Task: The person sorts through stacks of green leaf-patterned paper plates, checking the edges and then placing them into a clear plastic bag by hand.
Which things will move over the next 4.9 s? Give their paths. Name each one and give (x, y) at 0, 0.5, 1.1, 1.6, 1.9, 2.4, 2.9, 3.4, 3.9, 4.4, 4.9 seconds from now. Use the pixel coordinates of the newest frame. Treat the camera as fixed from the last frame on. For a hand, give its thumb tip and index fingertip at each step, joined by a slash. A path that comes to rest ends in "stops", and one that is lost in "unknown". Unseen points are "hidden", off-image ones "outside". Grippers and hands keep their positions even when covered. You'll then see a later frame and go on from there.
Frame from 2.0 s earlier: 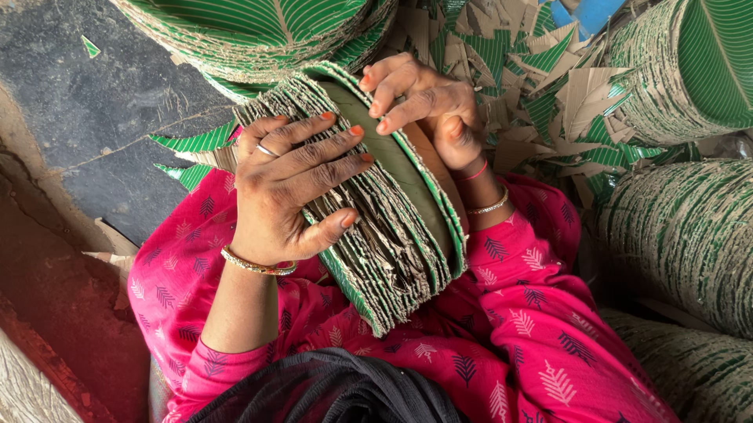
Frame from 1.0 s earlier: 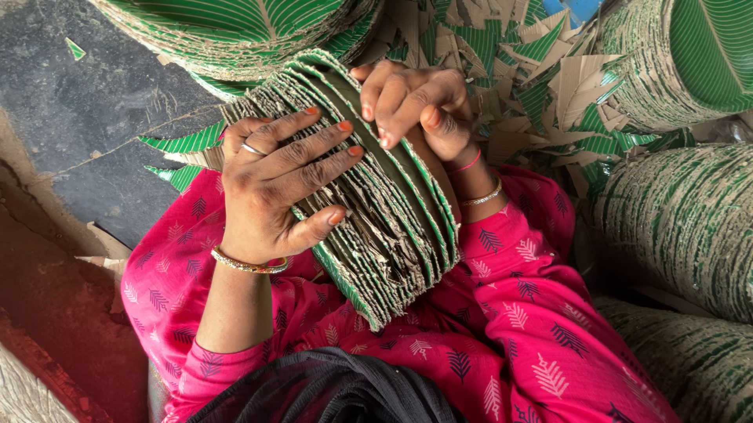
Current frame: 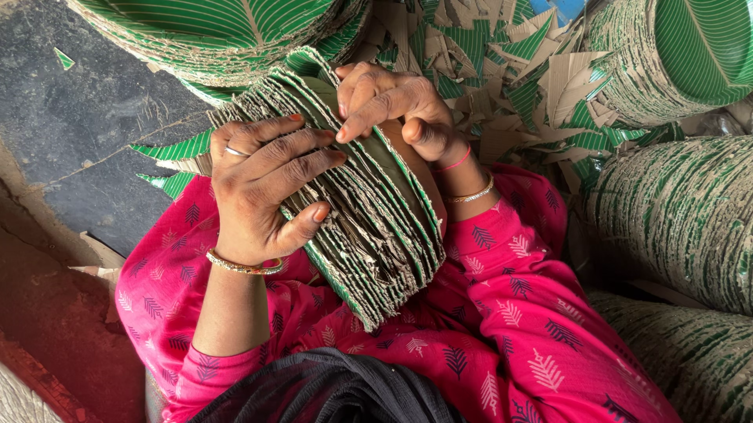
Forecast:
bundle of green leaf-patterned paper plates: (324, 196) (320, 201) (317, 208) (314, 214) (310, 213) (309, 213) (310, 212) (312, 213) (311, 216) (309, 218) (309, 222)
left hand: (333, 205)/(338, 159) (331, 204)/(334, 164) (332, 202)/(336, 166) (325, 201)/(332, 167) (311, 200)/(322, 170) (309, 199)/(323, 166) (308, 200)/(322, 164) (313, 202)/(326, 164) (318, 207)/(329, 168) (322, 207)/(330, 171) (306, 208)/(320, 164)
right hand: (416, 137)/(346, 141) (407, 172)/(342, 149) (414, 131)/(355, 152) (398, 127)/(366, 144) (396, 124)/(373, 140) (378, 154)/(378, 136) (374, 152)/(383, 137) (369, 156)/(377, 142) (368, 156)/(376, 143) (375, 151)/(349, 148) (384, 152)/(390, 132)

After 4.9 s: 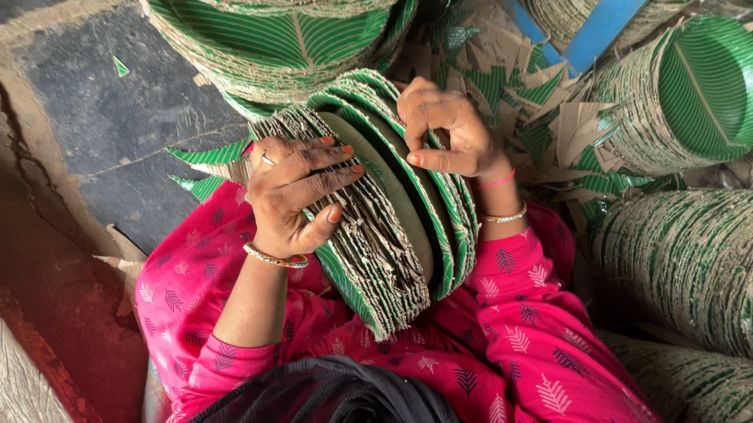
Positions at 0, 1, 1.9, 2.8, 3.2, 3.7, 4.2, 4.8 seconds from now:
bundle of green leaf-patterned paper plates: (346, 221) (353, 213) (338, 232) (336, 225) (339, 225) (348, 237) (398, 166) (499, 91)
bundle of green leaf-patterned paper plates: (414, 176) (408, 175) (406, 192) (402, 190) (401, 185) (437, 178) (674, 138) outside
left hand: (346, 206)/(360, 170) (357, 203)/(369, 170) (345, 203)/(358, 176) (330, 198)/(337, 175) (344, 206)/(339, 181) (293, 234)/(329, 174) (330, 161)/(315, 135) (420, 106)/(412, 81)
right hand: (416, 165)/(422, 148) (414, 171)/(393, 170) (407, 174)/(384, 175) (411, 204)/(366, 173) (409, 196)/(409, 165) (489, 179)/(473, 135) outside outside

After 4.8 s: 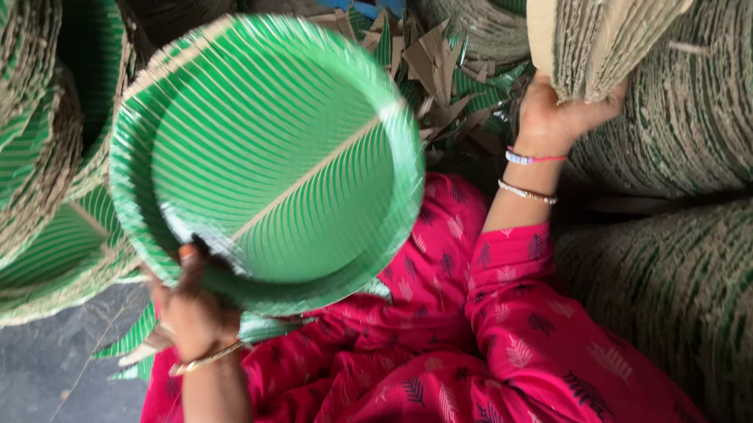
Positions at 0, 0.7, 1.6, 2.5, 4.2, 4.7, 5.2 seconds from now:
bundle of green leaf-patterned paper plates: (268, 162) (375, 3) hidden hidden hidden hidden hidden
bundle of green leaf-patterned paper plates: (602, 41) outside (393, 6) outside hidden hidden outside
left hand: (198, 250)/(173, 234) (346, 88)/(332, 68) (240, 240)/(238, 220) (91, 323)/(94, 319) (21, 354)/outside (40, 360)/outside (14, 357)/outside
right hand: (622, 65)/(617, 25) outside (497, 80)/(465, 57) outside unknown

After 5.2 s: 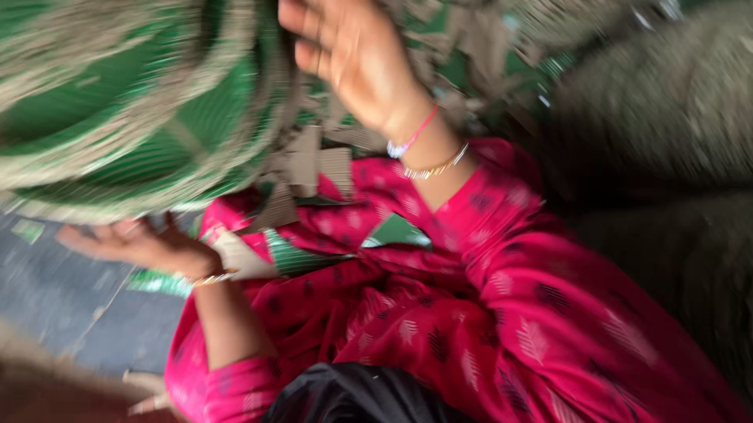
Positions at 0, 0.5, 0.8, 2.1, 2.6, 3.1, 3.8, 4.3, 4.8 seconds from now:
bunch of clear plastic bags: hidden hidden hidden (517, 176) (509, 167) (518, 144) (493, 143) (501, 154) (541, 195)
left hand: (121, 217)/(62, 226) (115, 228)/(129, 201) (139, 207)/(145, 201) (219, 197)/(219, 193) (297, 209)/(292, 199) (163, 228)/(160, 222) (171, 204)/(173, 199) (189, 213)/(185, 204) (193, 200)/(195, 193)
right hand: (341, 4)/outside (512, 89)/(499, 82) (526, 121)/(544, 114) (518, 161)/(525, 148) (538, 168)/(536, 174) (541, 158)/(542, 154) (522, 155)/(524, 149) (546, 128)/(539, 127) (512, 160)/(516, 161)

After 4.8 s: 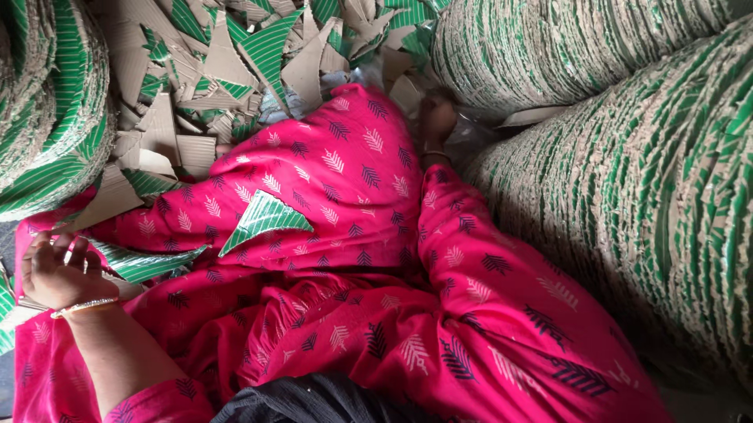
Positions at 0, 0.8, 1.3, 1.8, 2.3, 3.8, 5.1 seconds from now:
bunch of clear plastic bags: (461, 129) (442, 111) (190, 144) (184, 165) (185, 174) (249, 207) (84, 352)
left hand: (42, 244)/(43, 233) (82, 235)/(85, 223) (131, 224)/(118, 203) (115, 244)/(113, 235) (148, 235)/(141, 239) outside outside
right hand: (426, 97)/(431, 97) (327, 61)/(321, 48) (186, 266)/(167, 257) (124, 242)/(116, 230) (113, 262)/(85, 221) (231, 177)/(224, 178) (71, 184)/(5, 191)

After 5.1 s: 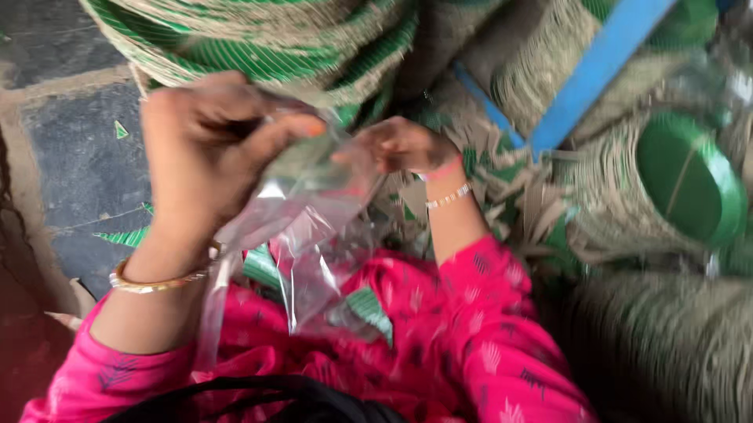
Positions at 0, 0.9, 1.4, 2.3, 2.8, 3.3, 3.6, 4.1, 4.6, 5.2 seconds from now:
bunch of clear plastic bags: (324, 258) (157, 82) (171, 110) (323, 226) (343, 211) (332, 211) (324, 151) stops
single clear plastic bag: (282, 206) (278, 148) (267, 167) (94, 170) (76, 172) (106, 141) (121, 124) (253, 138) (266, 135) (282, 142)
left hand: (307, 125)/(283, 130) (246, 125)/(229, 123) (243, 128)/(222, 130) outside outside unknown
right hand: (384, 189)/(351, 168) (365, 131)/(363, 129) (363, 117)/(342, 138) (337, 204)/(343, 175) (324, 216)/(326, 217) (332, 184)/(325, 164) (302, 205)/(292, 158) (326, 118)/(322, 76) (339, 114)/(352, 83) (361, 109)/(360, 82)

